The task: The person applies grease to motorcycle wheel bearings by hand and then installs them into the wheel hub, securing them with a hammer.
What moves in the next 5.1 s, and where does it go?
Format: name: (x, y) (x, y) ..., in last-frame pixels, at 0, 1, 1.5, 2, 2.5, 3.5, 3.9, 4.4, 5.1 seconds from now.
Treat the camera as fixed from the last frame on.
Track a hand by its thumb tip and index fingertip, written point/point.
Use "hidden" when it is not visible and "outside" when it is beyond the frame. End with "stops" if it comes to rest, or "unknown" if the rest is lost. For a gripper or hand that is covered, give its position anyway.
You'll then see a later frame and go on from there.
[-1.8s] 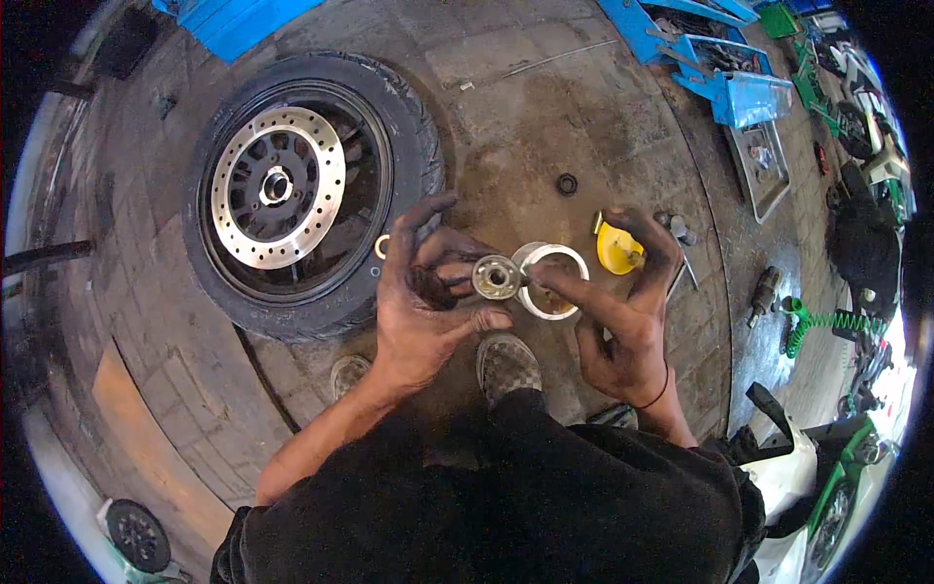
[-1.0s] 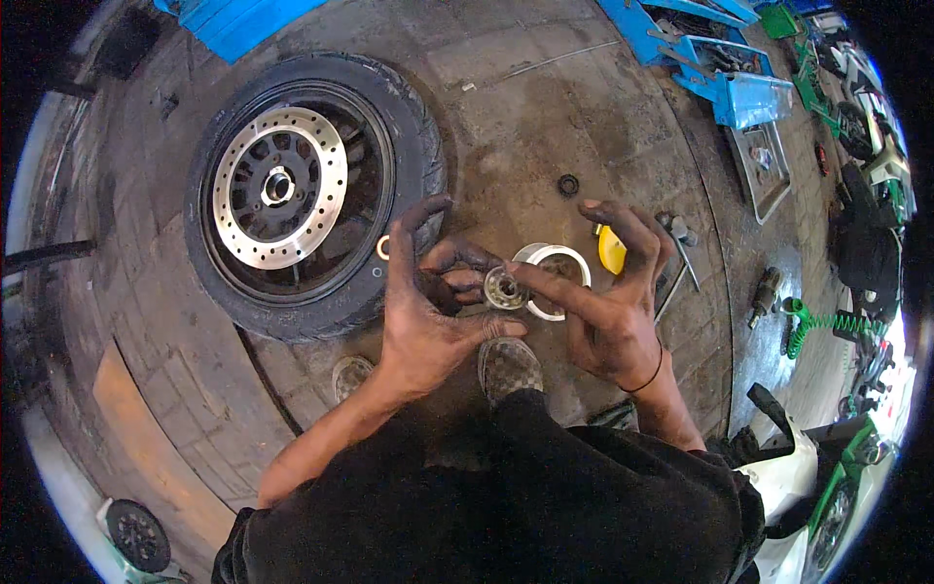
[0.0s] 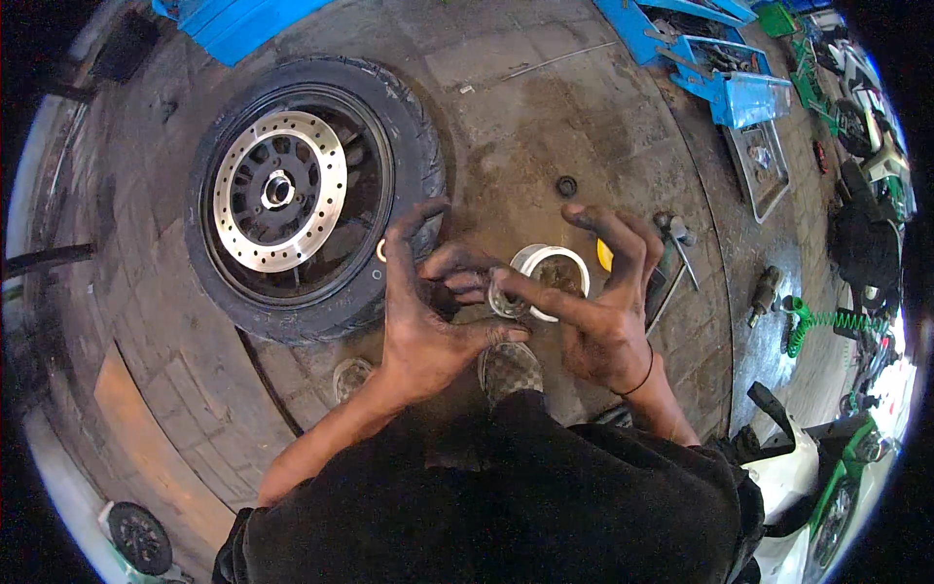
greased steel ball bearing: (508, 296) (518, 312) (514, 320) (486, 312) (301, 274) (365, 256) (369, 264) (349, 263) (255, 197)
orange bearing seal ring: (382, 251) (382, 251) (382, 251) (382, 251) (382, 251) (375, 256) (373, 263) (351, 262) (303, 215)
left hand: (527, 339)/(441, 204) (517, 342)/(451, 205) (503, 338)/(468, 216) (468, 327)/(450, 220) (308, 292)/(259, 241) (368, 268)/(337, 229) (361, 266)/(340, 227) (342, 265)/(320, 227) (259, 212)/(241, 189)
right hand: (560, 303)/(512, 280) (570, 298)/(537, 292) (556, 315)/(558, 318) (574, 309)/(561, 315) (408, 268)/(374, 230) (388, 253)/(418, 204) (388, 262)/(415, 209) (367, 257)/(404, 188) (345, 205)/(394, 123)

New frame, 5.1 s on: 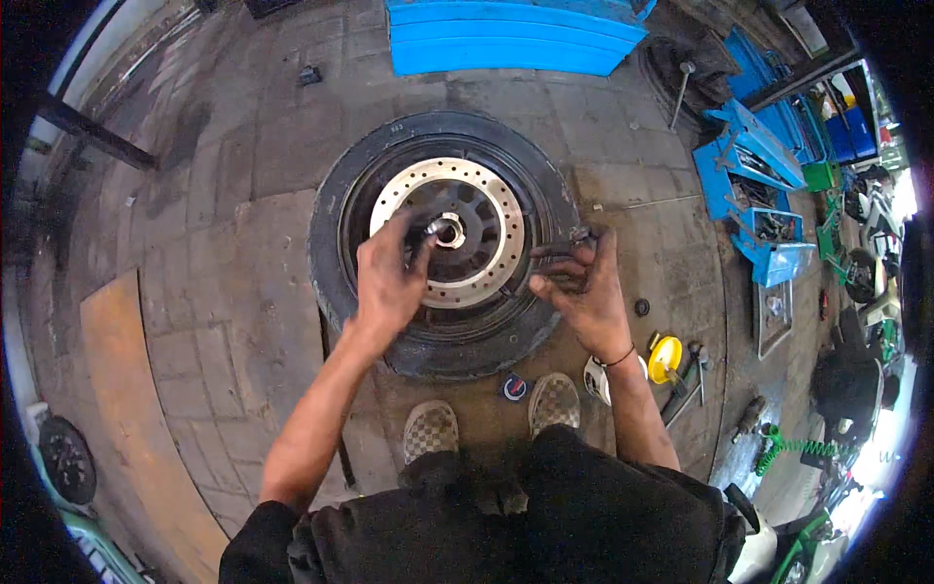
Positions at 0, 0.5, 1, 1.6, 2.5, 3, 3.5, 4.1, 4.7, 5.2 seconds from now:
orange bearing seal ring: (471, 267) (440, 234) (443, 236) (445, 234) (440, 227) (440, 227) (440, 227) (440, 227) (440, 227) hidden
spare bearing with reddish seal: hidden hidden hidden hidden hidden hidden (758, 317) (713, 268) (508, 263) (444, 232)
left hand: (434, 244)/(425, 215) (443, 243)/(447, 222) (435, 249)/(434, 231) (416, 271)/(416, 243) (621, 320)/(629, 298) (451, 193)/(430, 186) (333, 227)/(318, 224) (299, 328)/(288, 316) (361, 299)/(350, 279) (432, 245)/(428, 217)
right hand: (534, 279)/(584, 231) (548, 282)/(585, 234) (534, 282)/(564, 233) (470, 267)/(454, 237) (602, 316)/(615, 260) (745, 358)/(748, 353) (756, 325)/(757, 316) (712, 276)/(731, 248) (513, 259)/(533, 205) (655, 425)/(674, 427)

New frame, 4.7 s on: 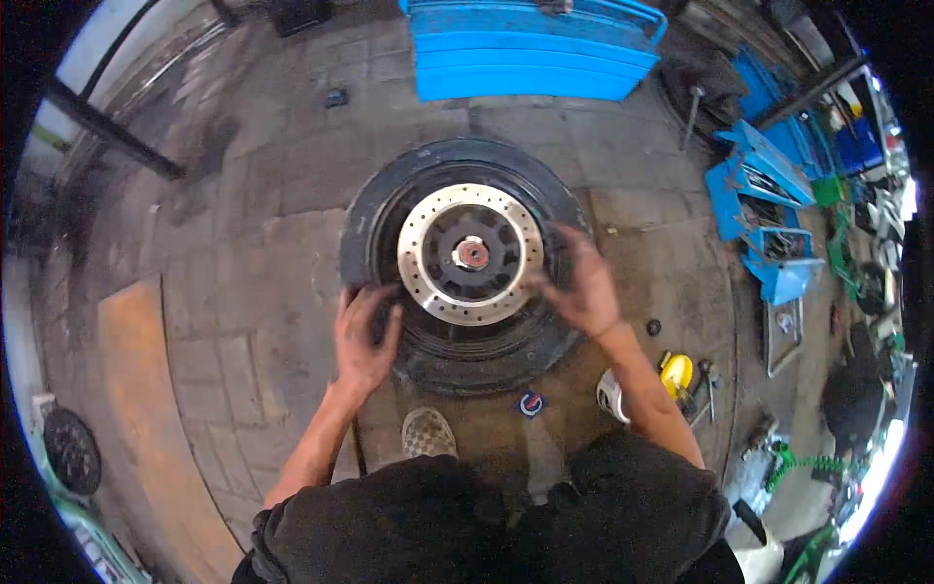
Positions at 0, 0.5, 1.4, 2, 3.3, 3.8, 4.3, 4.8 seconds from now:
spare bearing with reddish seal: (536, 280) (477, 250) (476, 251) (476, 251) (476, 251) (475, 251) (461, 253) (461, 253)
ball-peen hammer with dark green handle: (696, 405) (696, 405) (691, 415) (754, 403) (594, 242) (582, 265) (674, 243) (555, 279)
left hand: (399, 309)/(390, 291) (465, 263)/(461, 236) (422, 260)/(408, 231) (420, 270)/(405, 242) (422, 311)/(407, 280) (485, 272)/(475, 244) (425, 268)/(376, 218) (392, 276)/(352, 244)
right hand: (540, 277)/(558, 228) (668, 439)/(687, 441) (677, 434)/(702, 427) (721, 423)/(734, 412) (583, 309)/(603, 284) (579, 326)/(590, 313) (623, 323)/(651, 287) (561, 315)/(579, 297)

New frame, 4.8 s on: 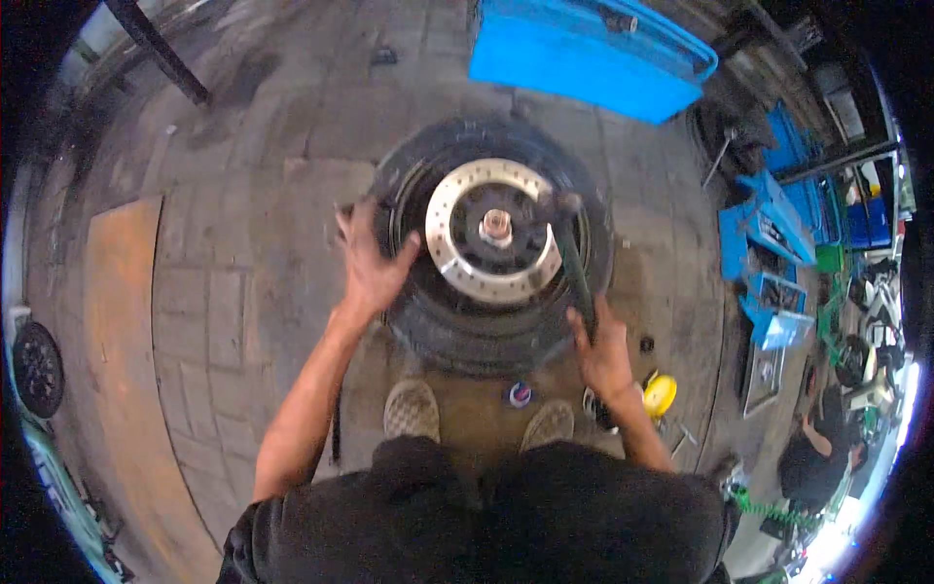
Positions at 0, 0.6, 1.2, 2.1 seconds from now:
spare bearing with reddish seal: (498, 223) (503, 230) (427, 291) hidden
ball-peen hammer with dark green handle: (576, 277) (595, 273) (543, 292) (618, 310)
left hand: (415, 238)/(382, 196) (502, 252)/(495, 211) (417, 210)/(394, 174) (387, 316)/(378, 286)
right hand: (573, 315)/(591, 303) (584, 324)/(599, 312) (547, 331)/(565, 316) (598, 346)/(612, 333)

